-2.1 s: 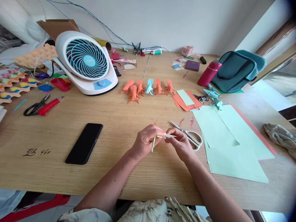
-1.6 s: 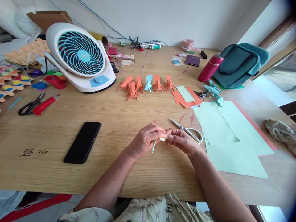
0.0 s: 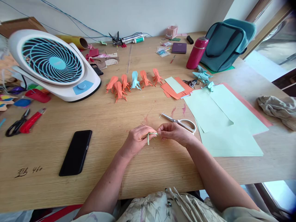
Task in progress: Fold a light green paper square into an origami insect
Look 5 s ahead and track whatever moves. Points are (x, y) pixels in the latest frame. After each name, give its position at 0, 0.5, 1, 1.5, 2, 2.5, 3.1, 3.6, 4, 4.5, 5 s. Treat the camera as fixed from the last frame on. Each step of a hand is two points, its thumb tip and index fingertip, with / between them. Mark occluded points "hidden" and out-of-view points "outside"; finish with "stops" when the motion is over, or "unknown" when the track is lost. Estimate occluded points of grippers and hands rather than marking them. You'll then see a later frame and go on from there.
light green origami insect: (150, 134) (148, 130) (146, 128) (145, 128) (146, 129) (147, 131) stops
left hand: (156, 135)/(157, 135) (153, 131)/(152, 130) (155, 130)/(153, 129) (154, 130)/(152, 130) (153, 130)/(153, 130) (154, 131)/(153, 131) (154, 131)/(153, 133) (153, 131)/(154, 131) (153, 131)/(153, 131) (154, 131)/(154, 132) (153, 133)/(153, 134)
right hand: (156, 136)/(159, 136) (156, 131)/(157, 131) (159, 130)/(154, 132) (159, 131)/(152, 133) (159, 130)/(153, 133) (159, 129)/(156, 131) (158, 130)/(155, 133) (158, 130)/(153, 131) (158, 131)/(154, 133) (158, 131)/(153, 132) (157, 133)/(153, 136)

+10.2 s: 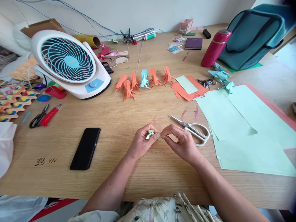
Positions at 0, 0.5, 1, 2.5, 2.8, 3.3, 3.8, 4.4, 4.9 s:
light green origami insect: (151, 134) (150, 134) (150, 135) (155, 138) (153, 137) (153, 137) (152, 137) (152, 136) (152, 135)
left hand: (161, 134)/(157, 138) (163, 134)/(158, 137) (162, 135)/(158, 137) (160, 134)/(163, 133) stops

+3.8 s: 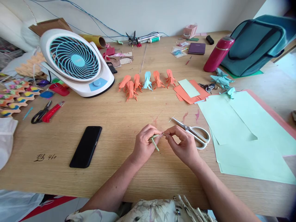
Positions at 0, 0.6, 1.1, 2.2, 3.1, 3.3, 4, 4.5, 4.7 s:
left hand: (162, 135)/(163, 135) (163, 135)/(163, 135) (165, 136)/(165, 135) (165, 136)/(164, 138) (168, 138)/(166, 137) (167, 138)/(166, 137) (167, 137)/(166, 138) (165, 139)/(166, 138) (165, 141)/(166, 141)

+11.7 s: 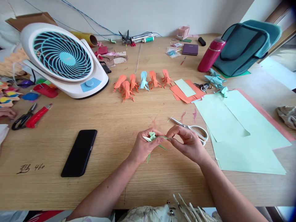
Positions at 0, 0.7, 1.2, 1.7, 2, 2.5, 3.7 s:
light green origami insect: (152, 136) (152, 138) (152, 140) (154, 144) stops
left hand: (169, 140)/(164, 138) (167, 140)/(165, 140) (166, 141)/(164, 140) (161, 139)/(162, 138) (162, 139)/(162, 139) (162, 139)/(161, 140) (160, 137)/(159, 141)

